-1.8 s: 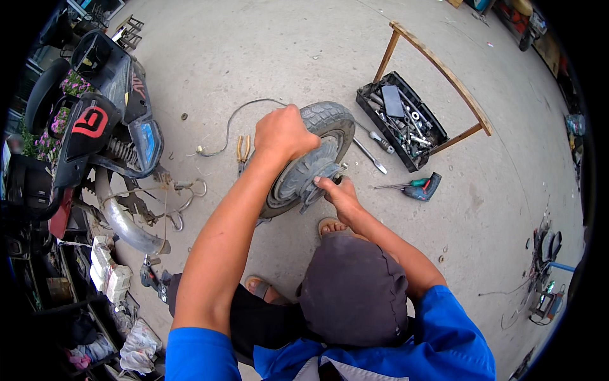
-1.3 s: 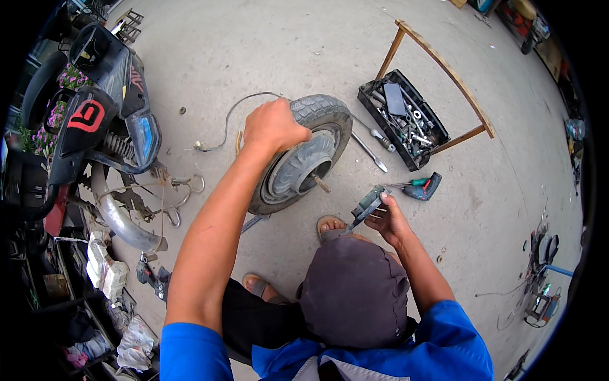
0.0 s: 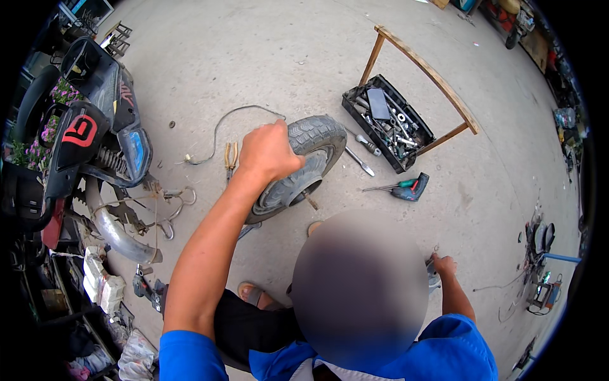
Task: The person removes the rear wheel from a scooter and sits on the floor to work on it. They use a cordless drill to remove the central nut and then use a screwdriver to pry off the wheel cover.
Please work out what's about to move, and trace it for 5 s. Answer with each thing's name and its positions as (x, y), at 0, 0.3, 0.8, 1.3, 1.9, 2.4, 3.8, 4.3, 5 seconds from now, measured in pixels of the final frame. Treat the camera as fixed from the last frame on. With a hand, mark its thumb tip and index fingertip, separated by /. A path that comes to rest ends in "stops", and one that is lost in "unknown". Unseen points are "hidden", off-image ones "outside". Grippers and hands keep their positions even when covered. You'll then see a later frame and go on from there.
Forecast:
scooter wheel with hub motor and cable: (296, 169) (298, 169) (302, 172) (286, 187) (275, 193) stops
drum brake plate: (431, 276) (442, 271) (442, 271) (442, 271) hidden hidden hidden hidden hidden
left hand: (296, 158)/(279, 140) (315, 168)/(300, 146) (348, 158)/(317, 153) (274, 124)/(266, 126) (264, 145)/(257, 138) (261, 153)/(256, 141) (269, 151)/(263, 142) stops
right hand: (436, 257)/(447, 261) (414, 220)/(421, 214) (352, 191)/(366, 156) (327, 221)/(322, 208) (332, 170)/(336, 166) (315, 184)/(306, 165) (314, 181)/(308, 172) (315, 180)/(310, 173) (321, 178)/(314, 169)

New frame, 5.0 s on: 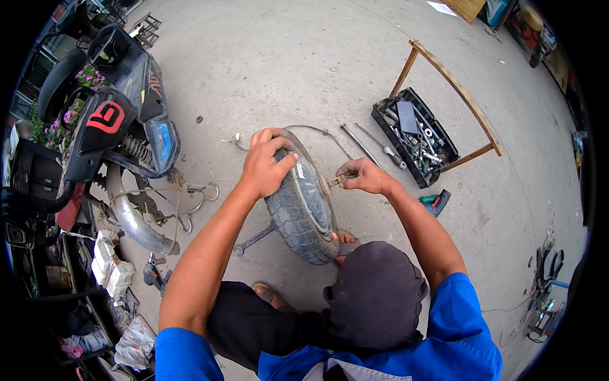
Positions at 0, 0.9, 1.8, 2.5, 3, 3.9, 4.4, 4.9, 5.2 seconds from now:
rusty axle washer: (340, 180) (343, 180) (342, 181) (346, 179) (364, 176) (354, 157) stops
right hand: (344, 187)/(338, 177) (351, 180)/(342, 173) (361, 173)/(350, 170) (345, 185)/(342, 178) (373, 173)/(369, 165) (335, 199)/(326, 172) (334, 198)/(326, 172) stops

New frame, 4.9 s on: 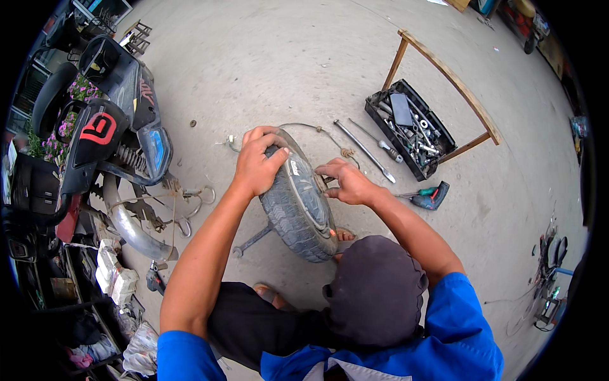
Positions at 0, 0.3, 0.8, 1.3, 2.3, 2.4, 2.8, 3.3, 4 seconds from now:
left hand: (286, 153)/(284, 147) (281, 156)/(279, 147) (279, 155)/(278, 147) (277, 156)/(276, 148) (270, 155)/(270, 147) (269, 155)/(269, 147) (266, 156)/(267, 149) (269, 151)/(271, 145) (275, 144)/(275, 138)

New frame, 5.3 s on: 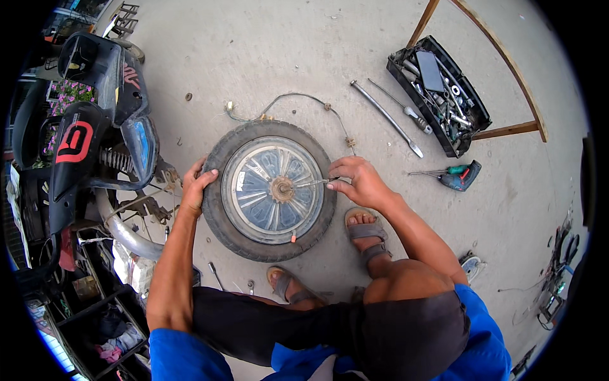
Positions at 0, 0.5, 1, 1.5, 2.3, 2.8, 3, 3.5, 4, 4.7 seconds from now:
left hand: (215, 172)/(213, 158) (214, 173)/(211, 161) (215, 176)/(213, 163) (216, 176)/(215, 163) (212, 168)/(206, 169) (211, 168)/(209, 171) (211, 168)/(209, 173) stops
right hand: (331, 187)/(334, 178) (329, 189)/(329, 179) (327, 191)/(326, 181) (326, 193)/(325, 182) (405, 188)/(407, 182) (444, 145)/(444, 146) (453, 139)/(453, 140) (449, 141)/(451, 140) (450, 139)/(451, 139) (446, 107)/(445, 104)

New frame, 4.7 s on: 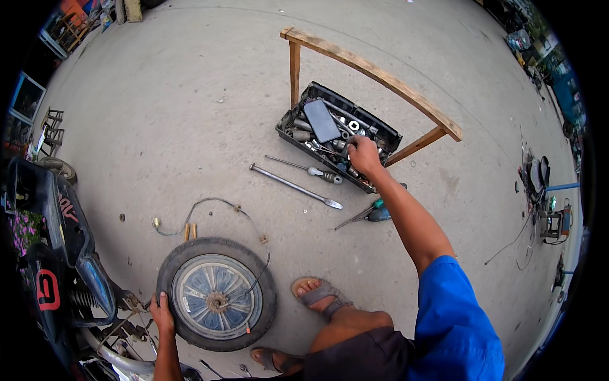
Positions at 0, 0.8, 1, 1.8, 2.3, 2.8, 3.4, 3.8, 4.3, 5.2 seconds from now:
smartphone: (322, 121) (322, 120) (321, 117) (319, 93) (316, 95) stops
right hand: (350, 147)/(349, 143) (334, 134)/(332, 137) (336, 126)/(335, 129) (332, 107)/(330, 109) (328, 115)/(327, 113) (351, 143)/(351, 135) (358, 163)/(357, 158) (355, 169)/(355, 165) (354, 169)/(357, 164) (376, 147)/(377, 146)

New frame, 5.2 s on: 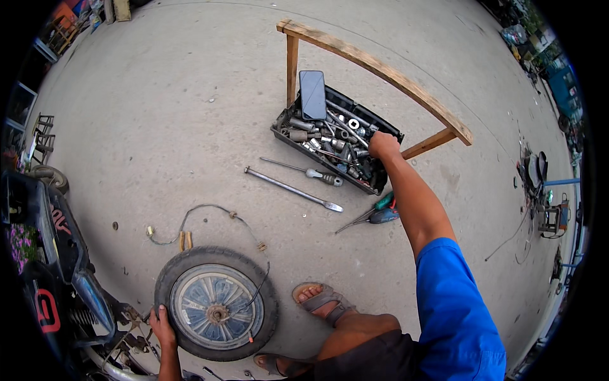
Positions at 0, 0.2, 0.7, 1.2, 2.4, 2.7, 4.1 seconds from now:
small metal tool bit: hidden hidden (350, 163) (320, 215) (358, 159) (368, 144) (234, 251)
right hand: (375, 146)/(376, 144) (376, 144)/(377, 143) (346, 171)/(352, 162) (322, 221)/(318, 214) (378, 135)/(381, 133) (369, 145)/(370, 142) (227, 232)/(224, 247)

